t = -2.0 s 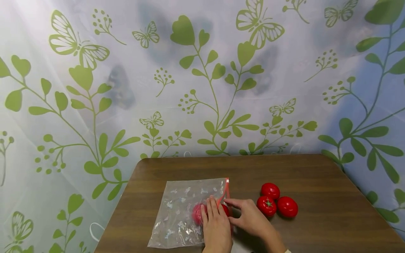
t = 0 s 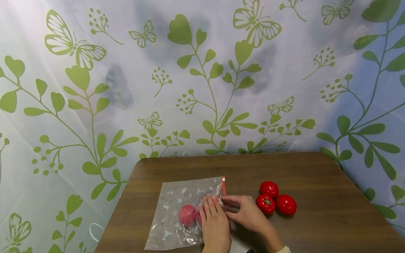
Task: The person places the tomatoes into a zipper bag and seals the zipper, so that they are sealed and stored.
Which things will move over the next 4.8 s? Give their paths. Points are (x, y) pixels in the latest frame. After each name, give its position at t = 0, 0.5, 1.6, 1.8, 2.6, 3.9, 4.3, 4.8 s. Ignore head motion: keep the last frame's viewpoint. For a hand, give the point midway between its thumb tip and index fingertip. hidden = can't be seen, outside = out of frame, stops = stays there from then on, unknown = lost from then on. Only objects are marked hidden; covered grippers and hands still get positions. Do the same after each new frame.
left hand: (221, 210) (223, 216) stops
right hand: (224, 207) (243, 200) (288, 200) (294, 201) (301, 207) (292, 205) stops

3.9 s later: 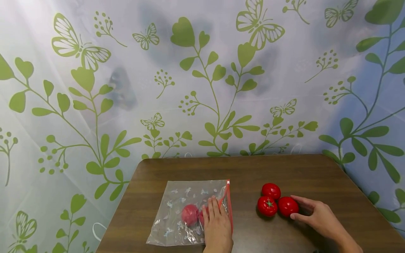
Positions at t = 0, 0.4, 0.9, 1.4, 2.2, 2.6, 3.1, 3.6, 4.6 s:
red tomato: (288, 207) (288, 207) (290, 207) (293, 206) (288, 205) (280, 202) (263, 202) (248, 200) (230, 202)
right hand: (295, 208) (295, 208) (296, 209) (299, 207) (294, 206) (284, 203) (268, 201) (252, 199) (233, 202)

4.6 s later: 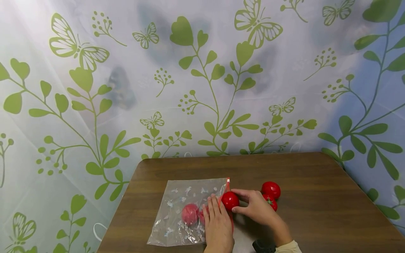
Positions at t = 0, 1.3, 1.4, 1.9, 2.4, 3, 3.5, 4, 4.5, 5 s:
red tomato: (230, 201) (223, 201) (222, 201) (220, 201) (215, 200) (209, 200) stops
right hand: (234, 201) (226, 201) (227, 201) (226, 201) (221, 200) (221, 200) (235, 197) (255, 196) (278, 202) (287, 207)

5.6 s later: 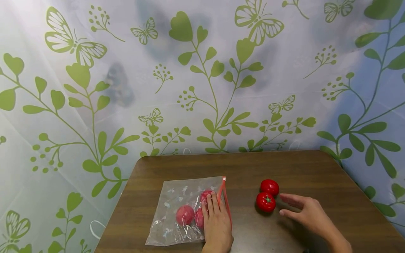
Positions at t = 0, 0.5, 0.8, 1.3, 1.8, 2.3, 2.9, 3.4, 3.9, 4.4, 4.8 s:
red tomato with green stem: (266, 202) (266, 202) (264, 201) (265, 201) (264, 202) (263, 203) (265, 202) (263, 200) (256, 198) (247, 197) (238, 197)
right hand: (283, 205) (278, 205) (276, 205) (273, 204) (271, 204) (269, 203) (271, 203) (268, 200) (261, 199) (251, 197) (242, 197)

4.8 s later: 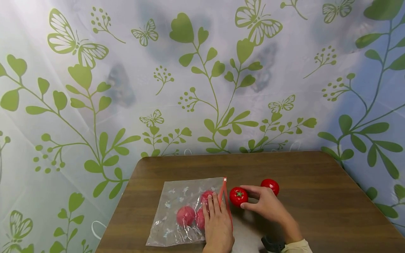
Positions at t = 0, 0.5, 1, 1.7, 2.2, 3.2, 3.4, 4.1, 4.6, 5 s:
red tomato with green stem: (239, 197) (230, 198) (228, 198) (225, 199) (220, 199) (213, 199) (211, 199) stops
right hand: (243, 197) (234, 198) (230, 198) (228, 199) (223, 199) (222, 199) (220, 200) (226, 198) (248, 198) (265, 200)

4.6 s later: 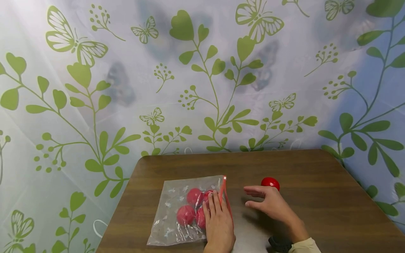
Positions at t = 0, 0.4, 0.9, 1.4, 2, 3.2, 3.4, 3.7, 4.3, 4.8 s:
red tomato: (270, 186) (270, 186) (270, 186) (270, 186) (270, 186) (270, 186) (271, 187) (272, 188) (265, 193) (251, 196)
right hand: (248, 197) (266, 199) (285, 198) (296, 195) (287, 192) (276, 187) (276, 188) (277, 189) (270, 194) (256, 196)

